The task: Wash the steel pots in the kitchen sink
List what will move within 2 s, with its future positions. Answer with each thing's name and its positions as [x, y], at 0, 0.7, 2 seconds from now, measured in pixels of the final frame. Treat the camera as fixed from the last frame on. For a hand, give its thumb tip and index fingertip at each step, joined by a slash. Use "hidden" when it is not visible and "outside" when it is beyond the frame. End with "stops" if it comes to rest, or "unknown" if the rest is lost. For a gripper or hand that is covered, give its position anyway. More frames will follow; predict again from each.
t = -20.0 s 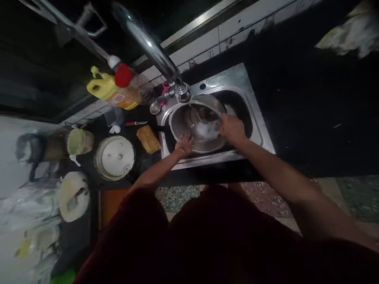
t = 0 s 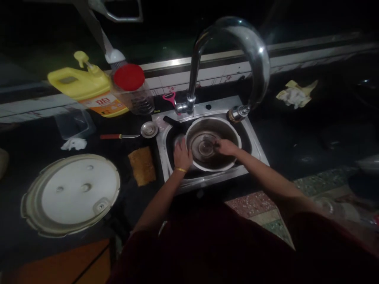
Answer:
left hand: [190, 149]/[185, 139] [203, 161]/[200, 160] unknown
right hand: [219, 147]/[216, 144] [254, 148]/[253, 147] [238, 149]/[239, 139]

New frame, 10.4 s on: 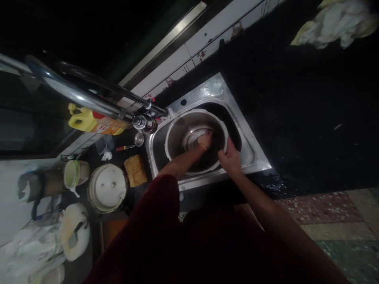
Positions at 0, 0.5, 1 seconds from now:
left hand: [212, 139]/[211, 134] [207, 132]/[205, 130] unknown

